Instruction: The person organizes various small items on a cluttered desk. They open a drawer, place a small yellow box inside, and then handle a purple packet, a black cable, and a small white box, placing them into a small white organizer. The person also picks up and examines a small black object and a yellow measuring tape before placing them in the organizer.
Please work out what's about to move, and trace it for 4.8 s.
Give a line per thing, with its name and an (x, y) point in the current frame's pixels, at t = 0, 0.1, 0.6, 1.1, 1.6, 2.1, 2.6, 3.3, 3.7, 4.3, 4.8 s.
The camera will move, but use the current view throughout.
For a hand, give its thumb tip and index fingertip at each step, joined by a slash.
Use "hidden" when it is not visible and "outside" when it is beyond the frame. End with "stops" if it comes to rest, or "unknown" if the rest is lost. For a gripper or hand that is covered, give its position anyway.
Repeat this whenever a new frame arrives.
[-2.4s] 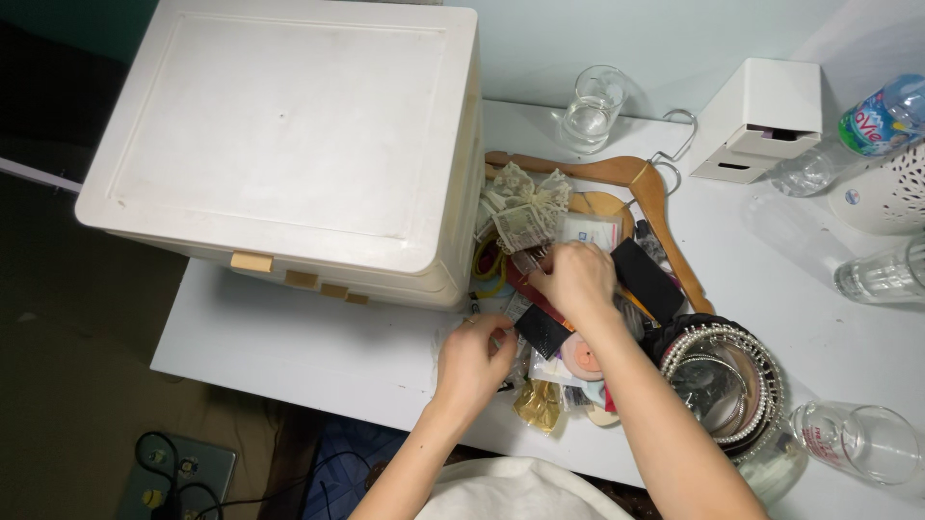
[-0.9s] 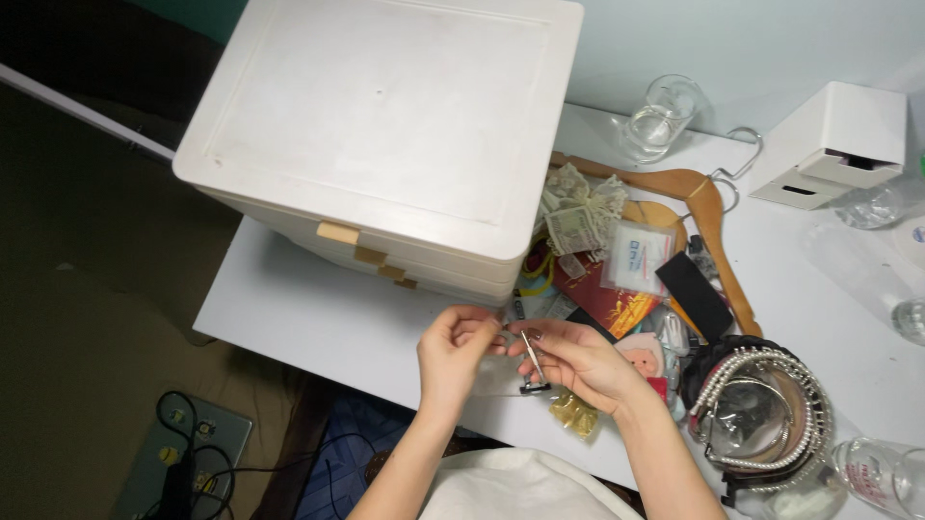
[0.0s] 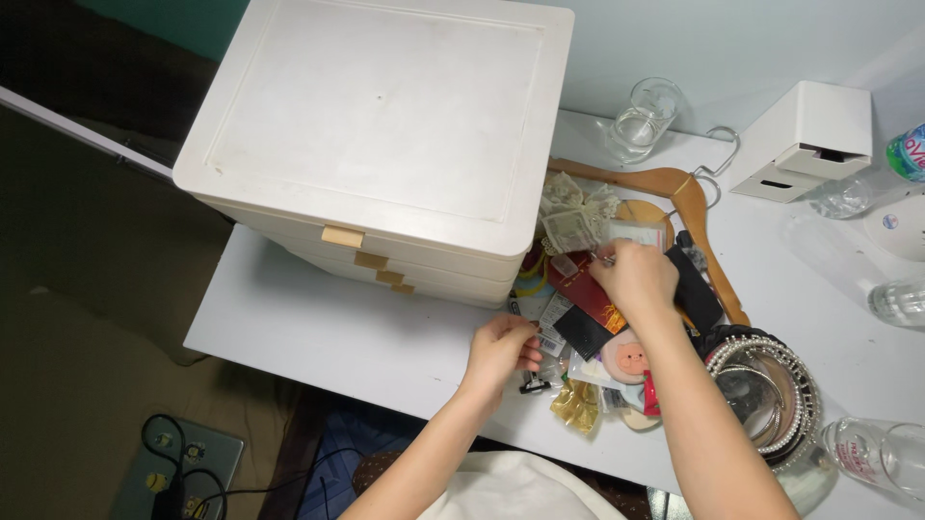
silver metal hair clips: (532, 332) (542, 332) (628, 331) (538, 348) (529, 347) (488, 354) (490, 315) (444, 346) (472, 340) (454, 342) (450, 341)
wide cream plastic drawer with tan handle: (403, 289) (403, 289) (403, 289) (403, 289) (405, 281) (403, 296) (390, 321) (397, 333) stops
left hand: (530, 328)/(536, 326) (541, 327)/(547, 326) (618, 325)/(624, 321) (502, 328)/(501, 323) (407, 286)/(416, 283) (407, 309)/(412, 307) (396, 348)/(385, 323) (430, 357)/(431, 324) (450, 334)/(456, 325) (447, 333)/(456, 330) (447, 343)/(459, 332)
right hand: (595, 265)/(605, 255) (615, 276)/(621, 269) (667, 338)/(637, 319) (546, 330)/(528, 307) (532, 321)/(515, 308) (494, 337)/(479, 328) (491, 323)/(480, 326) (466, 350)/(474, 344) (499, 344)/(484, 317) (461, 347)/(457, 339) (459, 348)/(462, 340)

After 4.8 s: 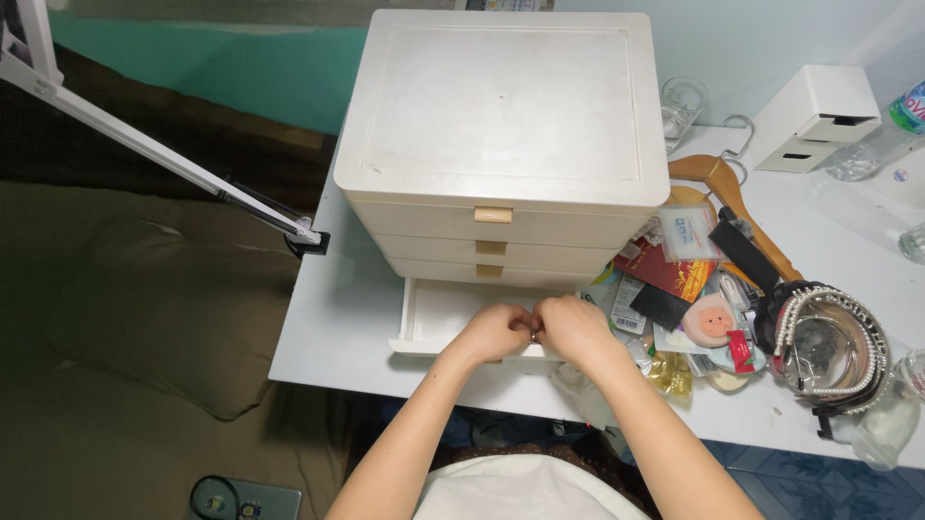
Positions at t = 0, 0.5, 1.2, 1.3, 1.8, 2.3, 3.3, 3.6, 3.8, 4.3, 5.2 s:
wide cream plastic drawer with tan handle: (491, 326) (494, 327) (489, 291) (489, 289) (501, 281) stops
black ribbed hair pad: (658, 306) (658, 306) (658, 306) (658, 306) (658, 306) (660, 309) (739, 288) (752, 275) stops
flat black rectangular case: (746, 256) (746, 256) (746, 256) (746, 256) (746, 256) (746, 256) (746, 256) (738, 245) (739, 244) (718, 245) (731, 258)
red and gold envelope: (665, 269) (665, 269) (665, 269) (665, 269) (665, 269) (665, 269) (665, 269) (676, 266) (678, 248) (694, 211) (650, 260)
teal packet with cartoon girl: hidden hidden hidden hidden hidden hidden (628, 332) (628, 332) (628, 332) (628, 332) (657, 285)
left hand: (527, 336)/(533, 326) (498, 374)/(511, 343) (494, 301)/(486, 289) (493, 300)/(486, 289) (560, 314)/(548, 319) (618, 341)/(598, 337) (640, 291)/(611, 287) (629, 272)/(620, 286) (634, 258)/(632, 265) (627, 226)/(638, 222) (649, 275)/(596, 275)
right hand: (543, 337)/(543, 330) (558, 372)/(559, 343) (562, 306)/(580, 307) (563, 304)/(577, 306) (616, 322)/(615, 308) (659, 340)/(668, 292) (748, 297)/(758, 283) (745, 270)/(746, 250) (734, 266)/(734, 233) (710, 248)/(702, 228) (701, 251)/(697, 245)

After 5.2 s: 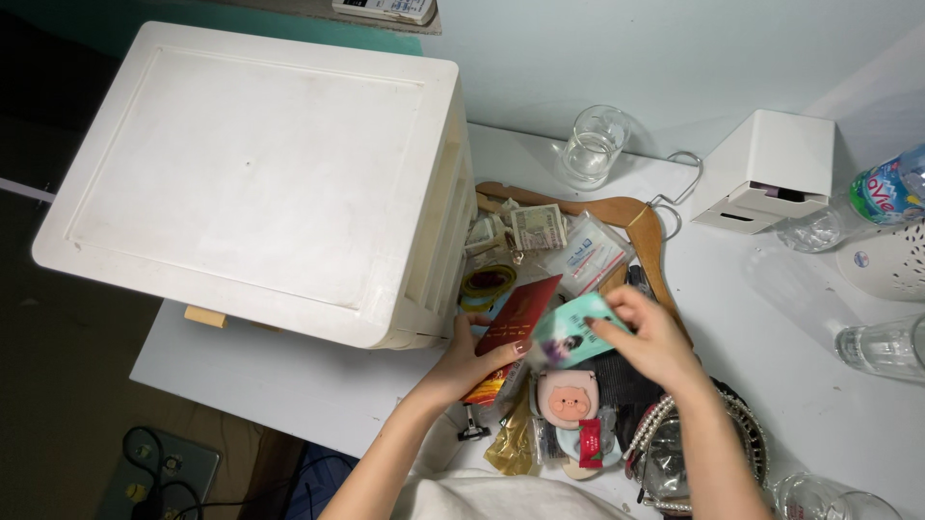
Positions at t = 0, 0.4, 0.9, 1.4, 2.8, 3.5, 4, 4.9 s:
red and gold envelope: (510, 338) (515, 341) (563, 356) stops
teal packet with cartoon girl: (575, 331) (683, 293) (646, 309) (536, 338) (517, 320) stops
dark red round hair clip: hidden hidden hidden hidden (762, 296) (778, 264) (780, 270) (785, 202)
small white organizer drawer: (778, 201) (778, 201) (778, 201) (778, 201) (778, 201) (776, 193) (777, 208) (769, 221)
left hand: (518, 347)/(485, 323) (519, 349)/(507, 320) (491, 315)/(492, 287) (491, 295)/(494, 285) (732, 279)/(736, 275) (756, 195)/(752, 213) (758, 222)/(738, 236) (750, 280)/(742, 285)
right hand: (594, 325)/(596, 314) (719, 293)/(727, 281) (674, 296)/(673, 290) (577, 326)/(589, 303) (787, 313)/(790, 299) (793, 268)/(805, 259) (796, 274)/(807, 268) (800, 208)/(814, 206)

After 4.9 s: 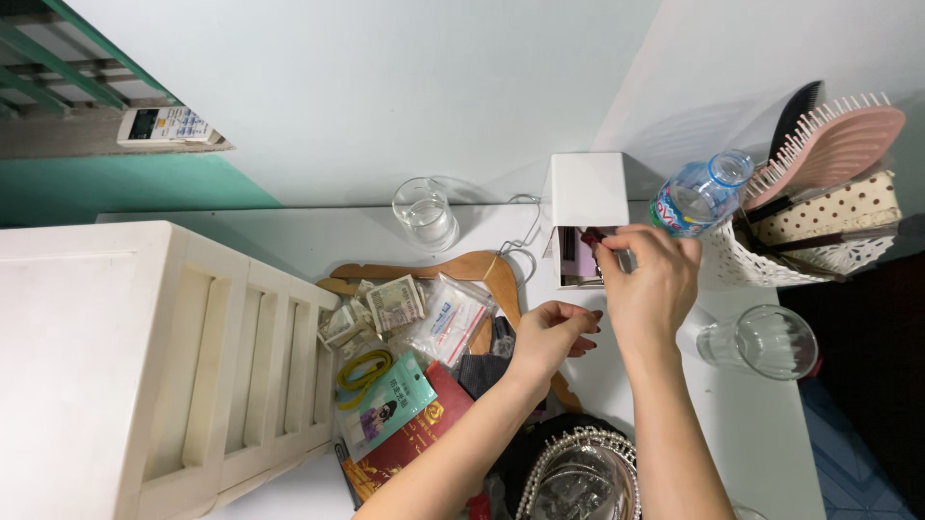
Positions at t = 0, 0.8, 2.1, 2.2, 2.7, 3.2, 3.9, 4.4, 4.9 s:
yellow measuring tape: (363, 376) (363, 376) (348, 369) (372, 368) (481, 425) (506, 391) (492, 382) (514, 381) (542, 366)
left hand: (589, 316)/(587, 319) (563, 318)/(557, 306) (356, 384)/(353, 379) (381, 385)/(378, 380) (466, 397)/(471, 393) (475, 386)/(482, 366) (486, 342)/(495, 318) (505, 320)/(493, 314) (539, 313)/(528, 307)
right hand: (602, 247)/(611, 244) (641, 251)/(641, 241) (440, 388)/(435, 371) (448, 384)/(445, 365) (513, 384)/(502, 365) (540, 361)/(534, 342) (512, 380)/(517, 350) (523, 356)/(544, 329) (572, 329)/(580, 312)

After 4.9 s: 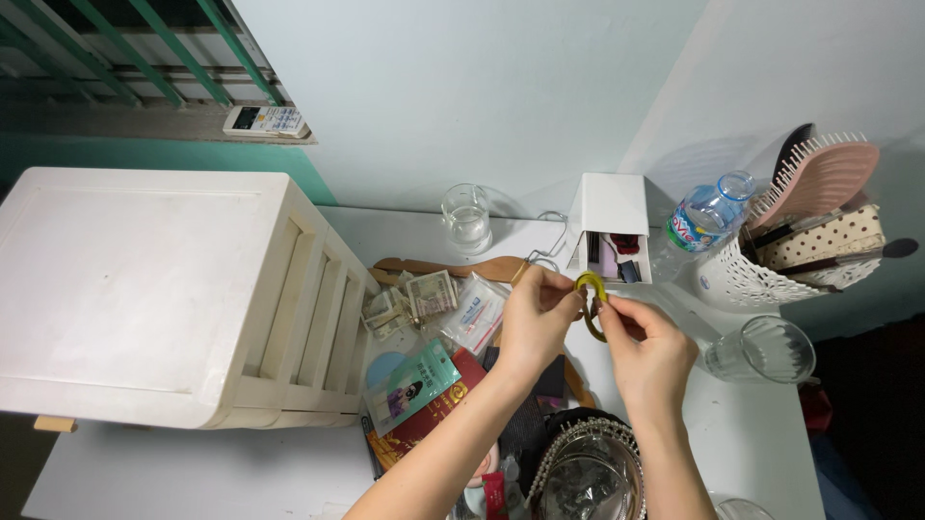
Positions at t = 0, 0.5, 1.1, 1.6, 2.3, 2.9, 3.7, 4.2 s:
small white organizer drawer: (616, 259) (616, 259) (616, 259) (617, 267) (618, 242) (616, 237) (614, 245) (614, 245)
yellow measuring tape: (593, 303) (619, 248) (608, 214) (619, 203) (619, 203) hidden hidden hidden
left hand: (577, 295)/(567, 291) (605, 259)/(598, 255) (602, 277)/(598, 254) (590, 286)/(580, 260) (583, 247)/(580, 235) (588, 235)/(576, 226) (573, 267)/(574, 259) (488, 389)/(485, 380)
right hand: (606, 308)/(613, 295) (626, 263)/(632, 265) (616, 245)/(618, 240) (645, 305)/(663, 278) (638, 257)/(649, 244) (633, 242)/(645, 232) (609, 273)/(654, 242) (510, 393)/(509, 377)

